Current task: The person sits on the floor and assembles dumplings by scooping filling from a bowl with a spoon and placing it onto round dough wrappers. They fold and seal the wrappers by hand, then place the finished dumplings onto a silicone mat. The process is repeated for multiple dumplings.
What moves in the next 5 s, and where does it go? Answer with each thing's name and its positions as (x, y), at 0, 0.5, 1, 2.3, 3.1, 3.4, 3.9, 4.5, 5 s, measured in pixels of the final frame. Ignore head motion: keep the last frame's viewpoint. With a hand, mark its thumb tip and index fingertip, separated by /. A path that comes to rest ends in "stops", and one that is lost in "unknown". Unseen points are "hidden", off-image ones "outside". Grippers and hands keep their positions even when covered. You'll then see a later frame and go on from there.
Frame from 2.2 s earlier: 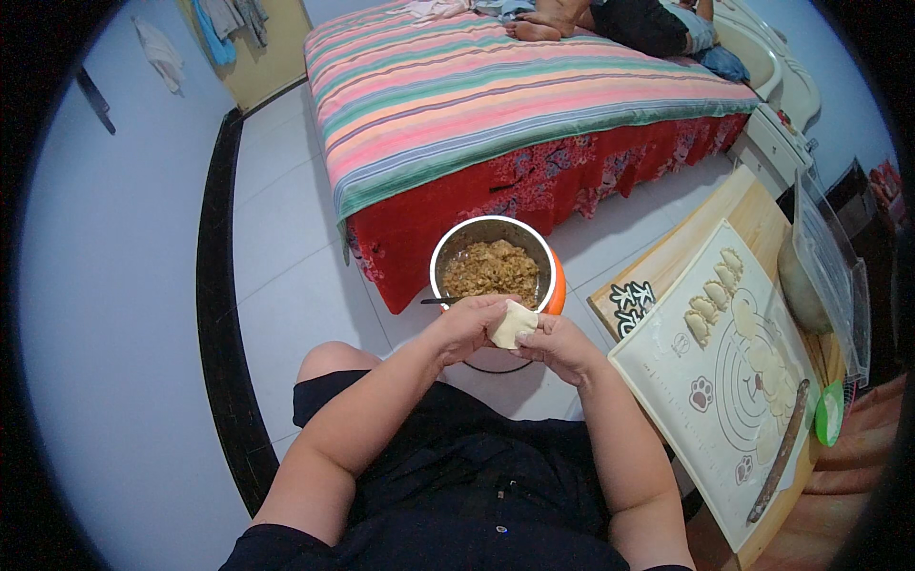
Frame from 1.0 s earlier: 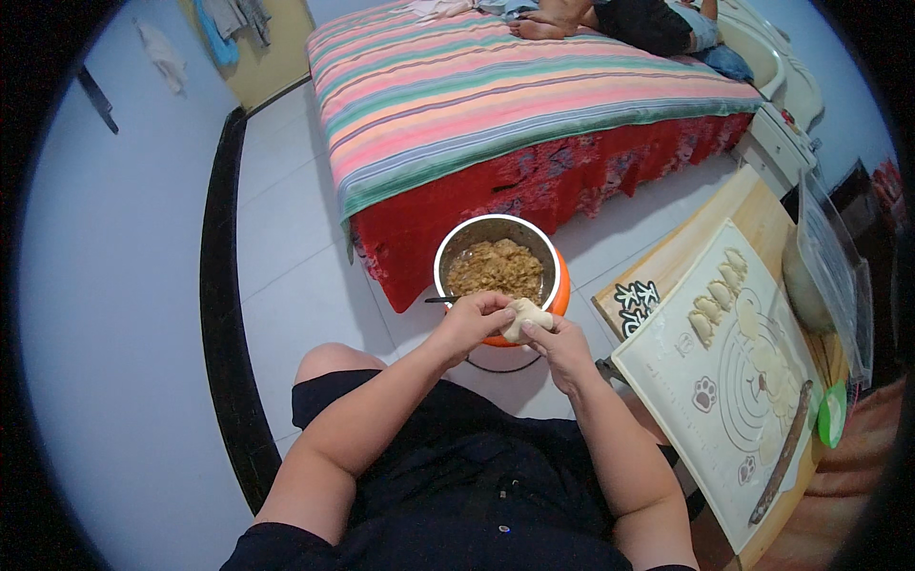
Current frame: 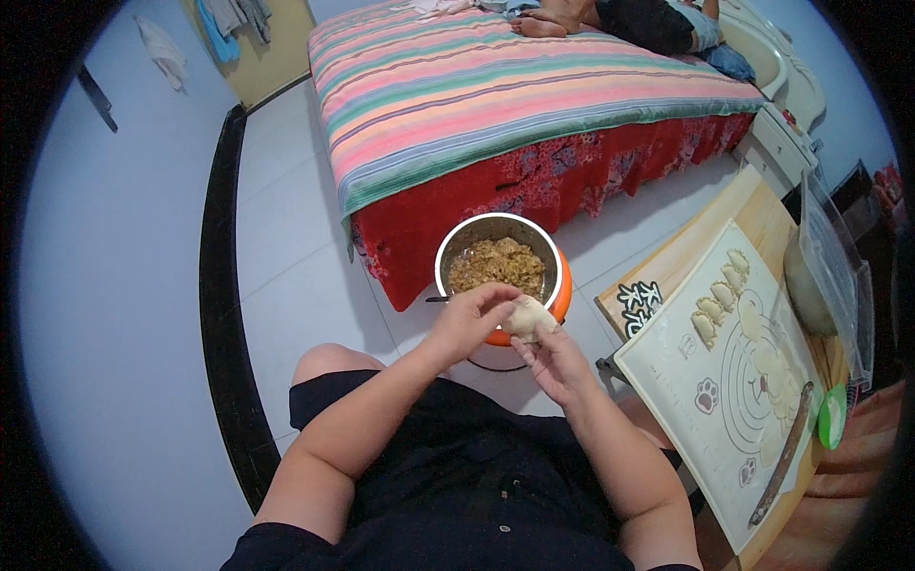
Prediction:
round dough wrapper (dumpling): (529, 318) (566, 318) (565, 326) (561, 331) (561, 331) (562, 331) (559, 331) (566, 330) (567, 323)
flat metal filling spoon: (448, 298) (478, 296) (482, 279) (494, 298) (500, 301) (507, 305) (493, 303) (499, 302) (491, 307)
left hand: (506, 302)/(508, 290) (470, 305)/(465, 292) (473, 281)/(470, 275) (483, 296)/(484, 294) (492, 301)/(492, 295) (496, 304)/(497, 300) (471, 291)/(478, 293) (488, 296)/(492, 294) (465, 294)/(471, 297)
right hand: (540, 322)/(527, 308) (573, 309)/(566, 302) (572, 317)/(566, 312) (569, 321)/(560, 317) (570, 321)/(562, 317) (570, 321)/(563, 318) (571, 319)/(563, 315) (579, 316)/(566, 313) (583, 313)/(570, 308)

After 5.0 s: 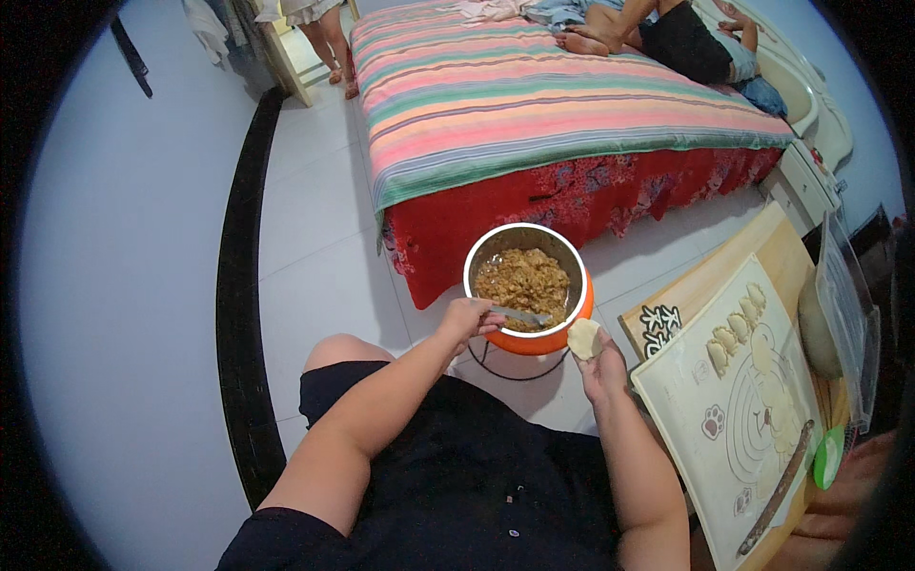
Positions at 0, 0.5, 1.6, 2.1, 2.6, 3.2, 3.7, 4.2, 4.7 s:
round dough wrapper (dumpling): (585, 338) (583, 340) (569, 327) (571, 324) (577, 332) (578, 334) (571, 333) stops
flat metal filling spoon: (515, 314) (513, 299) (540, 305) (529, 302) (519, 311) (509, 314) (532, 300) (539, 303) (530, 316)
right hand: (602, 330)/(589, 324) (600, 329)/(586, 324) (598, 314)/(575, 306) (599, 315)/(578, 306) (603, 321)/(581, 316) (604, 323)/(582, 319) (599, 320)/(577, 313) (599, 316)/(574, 310) (593, 314)/(566, 311)

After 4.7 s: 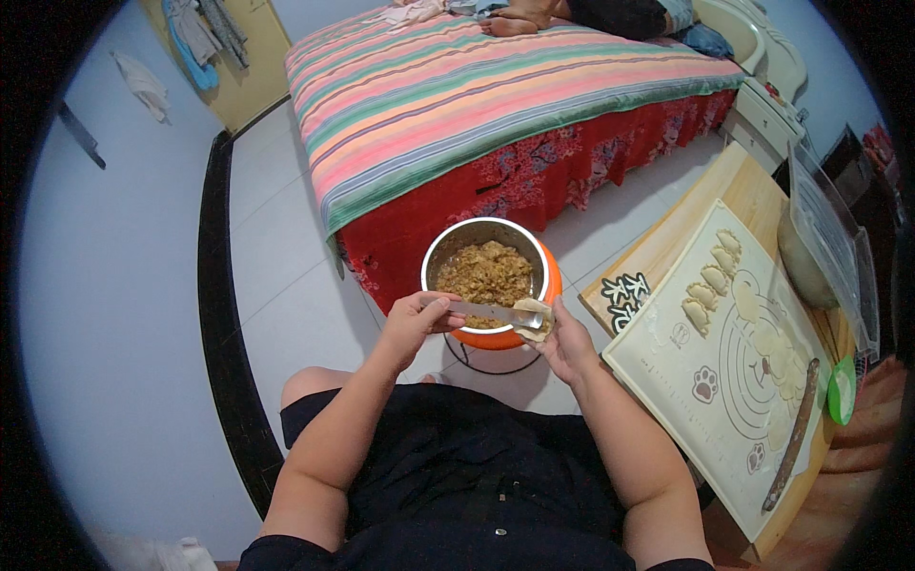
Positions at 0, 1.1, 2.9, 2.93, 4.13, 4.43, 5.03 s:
round dough wrapper (dumpling): (533, 320) (510, 333) (491, 296) (491, 297) (504, 322) (501, 310) (501, 313)
flat metal filling spoon: (492, 311) (437, 319) stops
left hand: (445, 297)/(455, 297) (491, 302)/(515, 307) (469, 274)/(500, 270) (470, 276)/(501, 272) (522, 337)/(519, 299) (506, 315)/(508, 291) (506, 319)/(505, 296)
right hand: (558, 296)/(531, 298) (529, 305)/(501, 312) (519, 319)/(513, 296) (520, 319)/(512, 298) (525, 320)/(527, 310) (543, 310)/(541, 289) (534, 324)/(533, 314)

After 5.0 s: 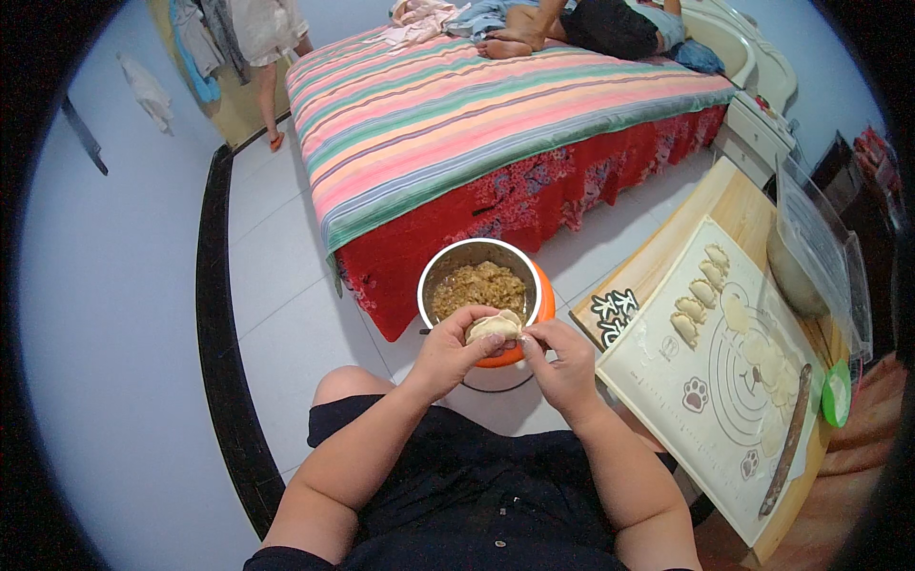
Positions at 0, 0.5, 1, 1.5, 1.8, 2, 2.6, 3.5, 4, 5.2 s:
round dough wrapper (dumpling): (495, 330) (494, 334) (498, 337) (499, 346) (501, 347) (501, 346) (501, 341) (506, 342) (514, 339) (517, 346)
left hand: (499, 335)/(499, 314) (501, 340)/(500, 317) (502, 346)/(499, 323) (507, 353)/(504, 330) (510, 357)/(508, 330) (508, 357)/(507, 326) (510, 356)/(507, 305) (516, 357)/(520, 319) (513, 351)/(521, 330) (516, 348)/(526, 333)

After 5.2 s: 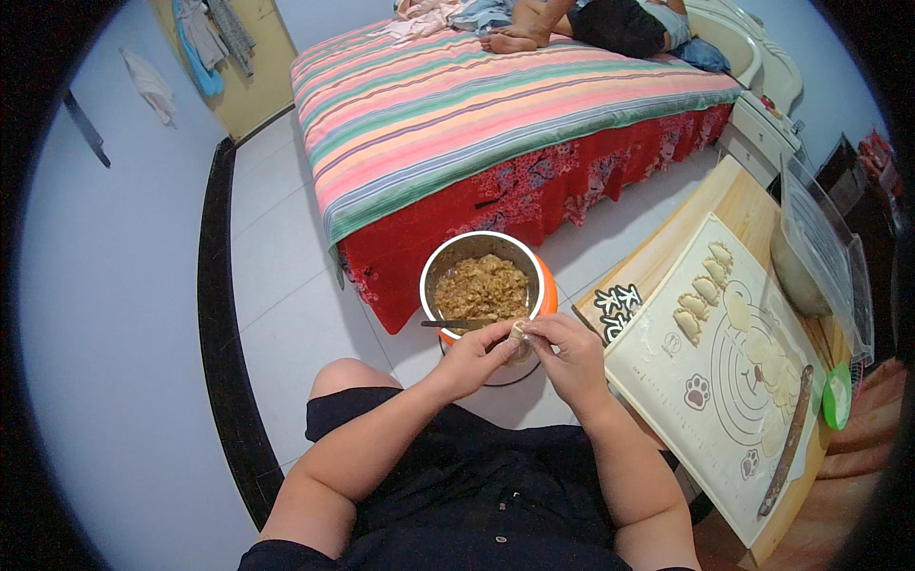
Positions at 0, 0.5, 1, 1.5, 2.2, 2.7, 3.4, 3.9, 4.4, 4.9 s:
right hand: (534, 338)/(531, 324) (536, 334)/(543, 324) (534, 340)/(539, 330) (531, 340)/(534, 321) (529, 340)/(529, 309) (529, 338)/(529, 305) (533, 338)/(538, 308) (534, 336)/(537, 308) (533, 336)/(544, 305) (536, 334)/(550, 299)

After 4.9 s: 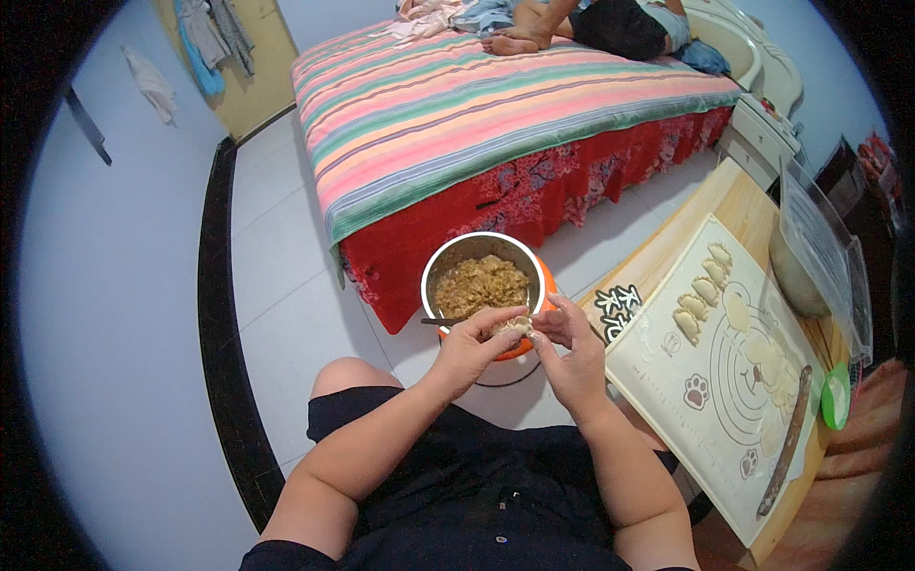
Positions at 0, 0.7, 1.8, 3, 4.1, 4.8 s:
round dough wrapper (dumpling): (516, 328) (517, 334) (520, 352) (668, 348) stops
round dough wrapper: (736, 310) (736, 310) (736, 310) (735, 308) (527, 338) (517, 328)
left hand: (519, 335)/(524, 310) (518, 332)/(528, 318) (501, 307)/(543, 322) (539, 340)/(554, 325) (513, 308)/(528, 316) (504, 310)/(513, 311)
right hand: (537, 333)/(551, 299) (536, 337)/(544, 310) (526, 368)/(524, 327) (737, 309)/(743, 296) (551, 318)/(536, 318) (546, 314)/(532, 306)

